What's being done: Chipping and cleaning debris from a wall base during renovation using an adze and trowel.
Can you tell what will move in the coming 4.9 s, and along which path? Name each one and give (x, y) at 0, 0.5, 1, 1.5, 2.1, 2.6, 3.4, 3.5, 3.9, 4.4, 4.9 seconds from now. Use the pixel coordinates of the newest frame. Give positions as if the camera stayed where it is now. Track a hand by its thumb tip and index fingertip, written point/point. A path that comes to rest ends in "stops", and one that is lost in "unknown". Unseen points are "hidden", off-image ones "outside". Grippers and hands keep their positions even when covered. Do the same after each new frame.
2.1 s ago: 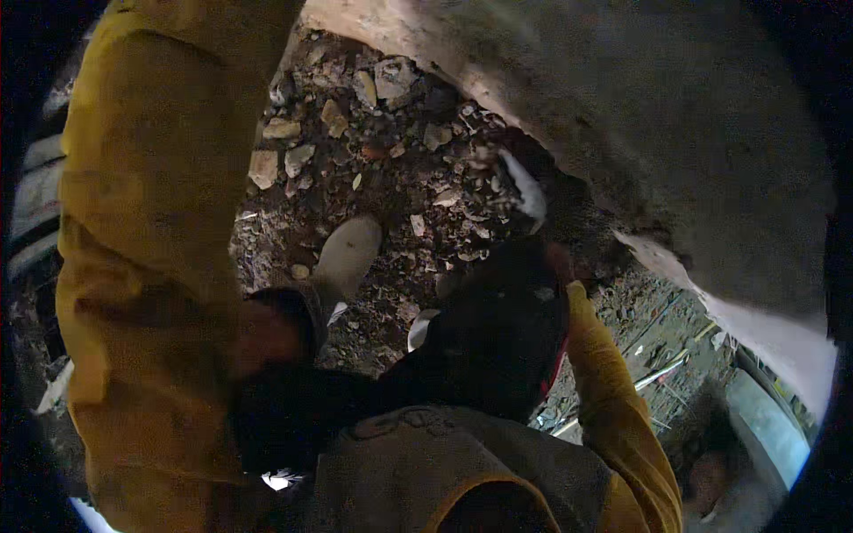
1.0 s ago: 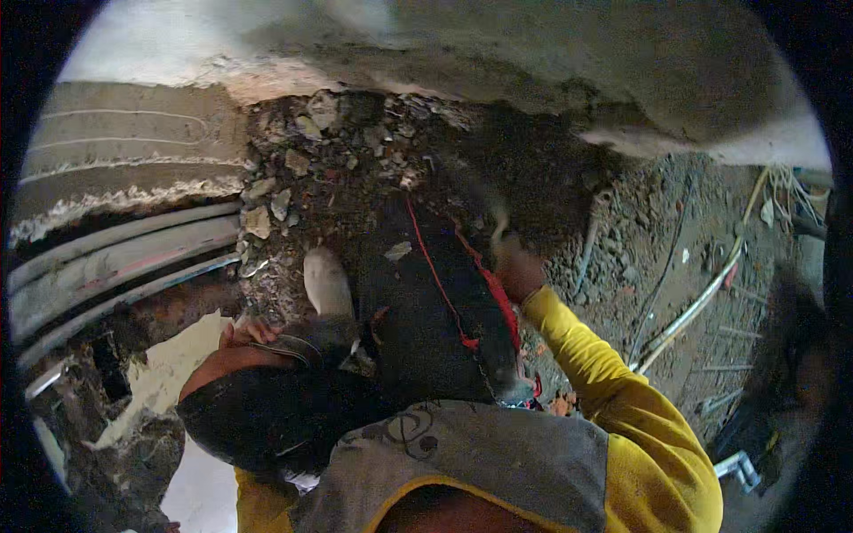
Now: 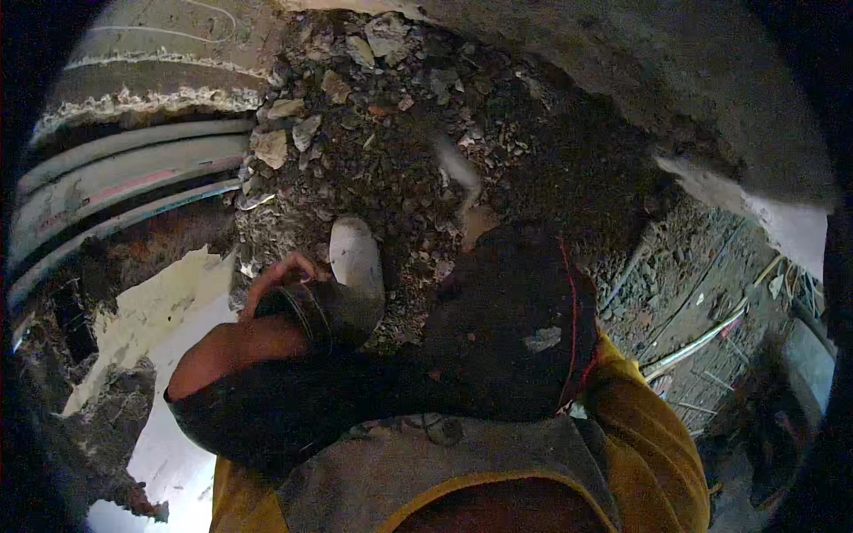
steel trowel with wooden handle: (462, 176) (481, 141) (513, 111) (441, 77) (464, 55) (421, 68) (438, 59) (433, 78) (444, 34) (439, 33) (420, 40)
left hand: (293, 262)/(313, 274) (298, 274)/(316, 284) (302, 271)/(317, 280) (298, 280)/(312, 288) (288, 316)/(301, 321) (289, 334)/(300, 337) (301, 304)/(310, 305) (301, 295)/(310, 296) (305, 291)/(312, 291) (297, 296)/(307, 303) (293, 301)/(302, 309)
right hand: (504, 222)/(519, 205) (488, 201)/(502, 185) (482, 183)/(494, 161) (481, 151)/(474, 120) (484, 121)/(485, 107) (467, 119)/(476, 97) (481, 111)/(484, 85) (490, 126)/(482, 97) (479, 86)/(479, 65) (469, 76)/(477, 48) (466, 86)/(467, 66)

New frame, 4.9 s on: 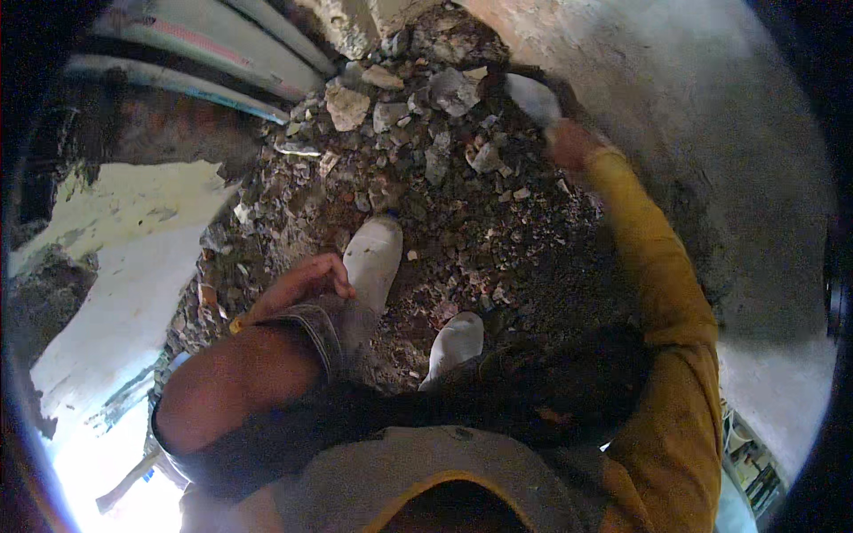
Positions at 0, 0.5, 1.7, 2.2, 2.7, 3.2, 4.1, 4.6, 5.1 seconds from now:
steel trowel with wooden handle: (537, 103) (396, 157) (545, 182) (511, 194) (520, 167) (547, 199) (598, 252) (616, 286) (591, 254)
left hand: (327, 286)/(330, 297) (340, 269)/(344, 289) (322, 273)/(329, 285) (325, 290)/(334, 300) (330, 285)/(339, 294) (339, 252)/(347, 255) (390, 285)/(396, 278) (393, 275)/(400, 270) (374, 273)/(377, 267)
right hand: (551, 164)/(558, 148) (472, 204)/(463, 187) (565, 243)/(567, 222) (552, 203)/(559, 210) (557, 183)/(565, 199) (575, 244)/(570, 228) (506, 246)/(521, 244) (544, 271)/(553, 277) (538, 270)/(545, 269)

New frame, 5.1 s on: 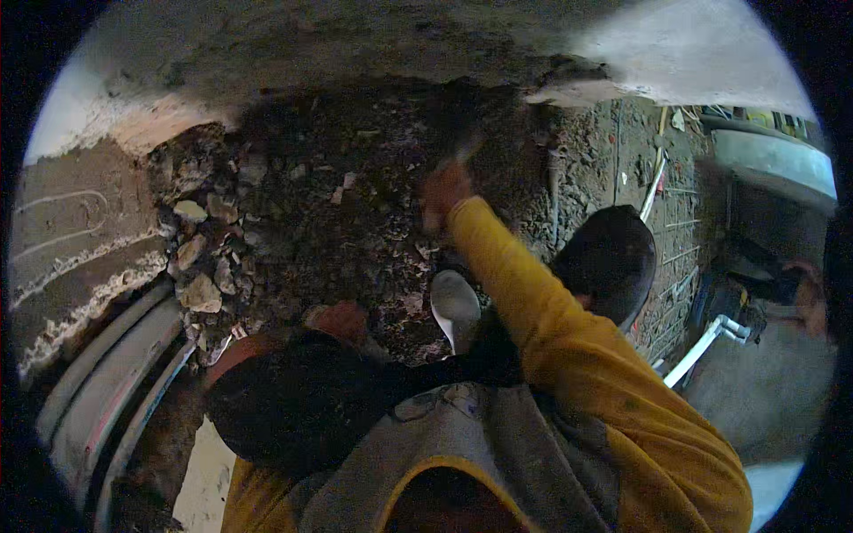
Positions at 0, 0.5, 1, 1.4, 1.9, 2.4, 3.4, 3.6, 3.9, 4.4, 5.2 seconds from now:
steel trowel with wooden handle: (462, 140) (462, 155) (457, 139) (451, 138) (393, 186) (461, 113) (454, 115) (428, 168) (524, 165) (538, 157) (525, 160)
left hand: (365, 323)/(363, 316) (360, 323)/(364, 314) (366, 323)/(367, 310) (365, 320)/(368, 312) (364, 317)/(367, 312) (365, 318)/(365, 312) (357, 328)/(361, 314) (356, 326)/(358, 315) (328, 332)/(324, 327) (297, 213)/(302, 208) (414, 341)/(428, 302)
right hand: (444, 197)/(448, 190) (437, 195)/(440, 204) (416, 183)/(422, 180) (423, 201)/(425, 193) (387, 228)/(399, 215) (517, 155)/(495, 129) (482, 162)/(478, 152) (471, 210)/(466, 188) (504, 209)/(507, 200) (492, 194)/(490, 192) (491, 192)/(490, 196)

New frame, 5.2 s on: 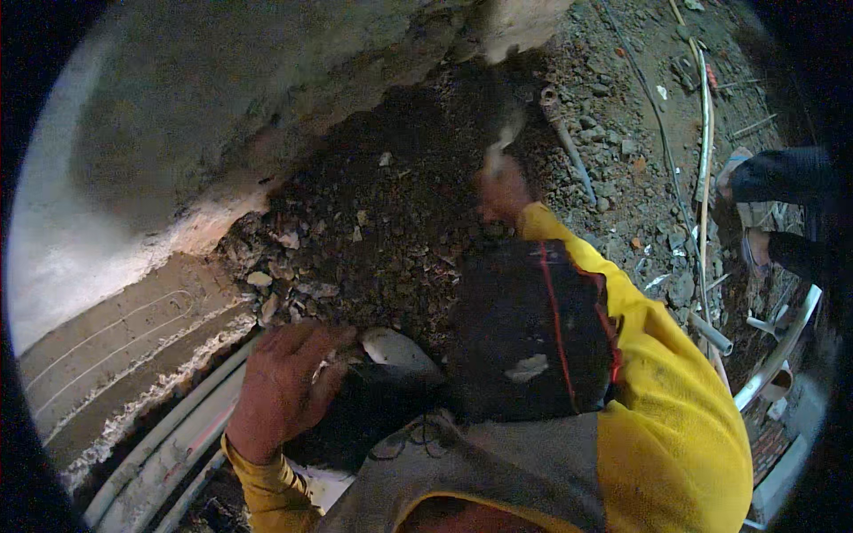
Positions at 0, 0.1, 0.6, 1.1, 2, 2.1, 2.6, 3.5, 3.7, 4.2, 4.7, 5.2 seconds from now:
steel trowel with wooden handle: (507, 125) (463, 152) (481, 140) (453, 171) stops
left hand: (349, 371)/(354, 335) (352, 373)/(357, 337) (351, 369)/(358, 334) (342, 353)/(342, 324) (330, 337)/(327, 315) (326, 338)/(324, 315) (323, 337)/(320, 311) (310, 354)/(304, 324) (320, 351)/(315, 324) stops
right hand: (482, 177)/(488, 180) (467, 194)/(473, 196) (456, 211)/(461, 203) (463, 170)/(478, 160) (452, 82)/(465, 78) (454, 80)/(463, 83) (468, 89)/(470, 89) (482, 74)/(491, 62) (485, 80)/(491, 59) (481, 99)/(498, 74) (462, 107)/(468, 79) (474, 225)/(484, 201)

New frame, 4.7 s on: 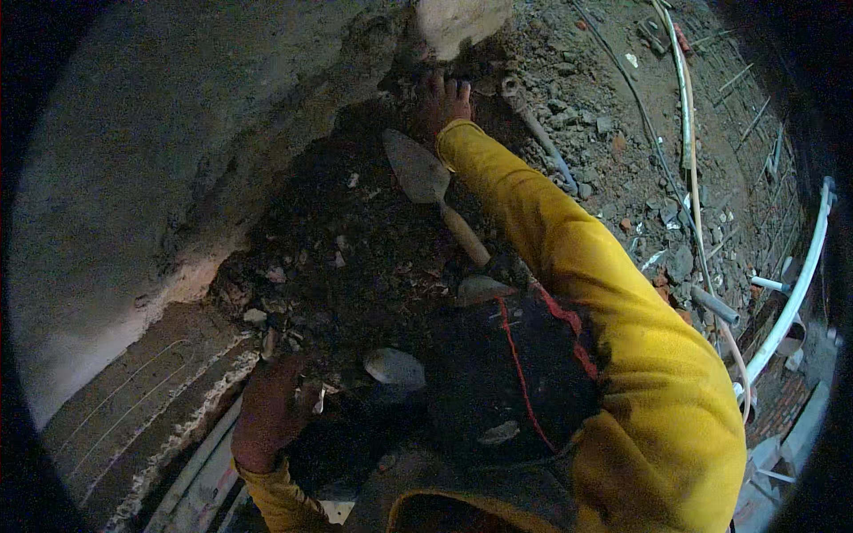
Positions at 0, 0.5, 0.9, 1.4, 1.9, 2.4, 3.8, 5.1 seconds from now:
steel trowel with wooden handle: (425, 183) (427, 179) (427, 180) (578, 113) (595, 146) (583, 183) (604, 139) (540, 210)
left hand: (313, 390)/(307, 357) (309, 389)/(301, 361) (311, 392)/(301, 361) (315, 399)/(311, 368) (334, 396)/(348, 362) (344, 389)/(359, 352) (344, 383)/(349, 345) (346, 388)/(344, 353)
right hand: (427, 109)/(429, 78) (456, 231)/(463, 205) (450, 233)/(460, 211) (589, 193)/(599, 175) (597, 216)/(605, 200) (596, 254)/(604, 236) (605, 198)/(615, 185) (563, 246)/(576, 233)

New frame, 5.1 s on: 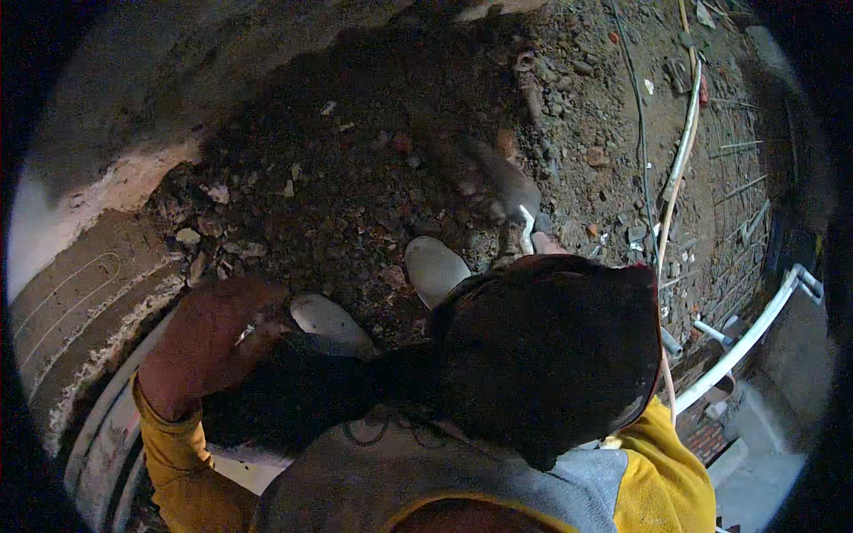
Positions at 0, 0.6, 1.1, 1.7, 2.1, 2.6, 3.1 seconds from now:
steel trowel with wooden handle: (512, 189) (521, 187) (529, 177) (456, 211) (462, 150) (407, 129) (365, 118)
left hand: (270, 333)/(275, 291) (257, 336)/(261, 294) (262, 342)/(263, 295) (261, 342)/(263, 297) (259, 346)/(264, 300) (263, 346)/(265, 301) (247, 367)/(245, 321)
right hand: (525, 231)/(540, 223) (513, 249)/(522, 229) (514, 233)/(521, 213) (494, 261)/(495, 235) (488, 192)/(488, 179) (433, 164)/(421, 150) (411, 173)/(398, 155)

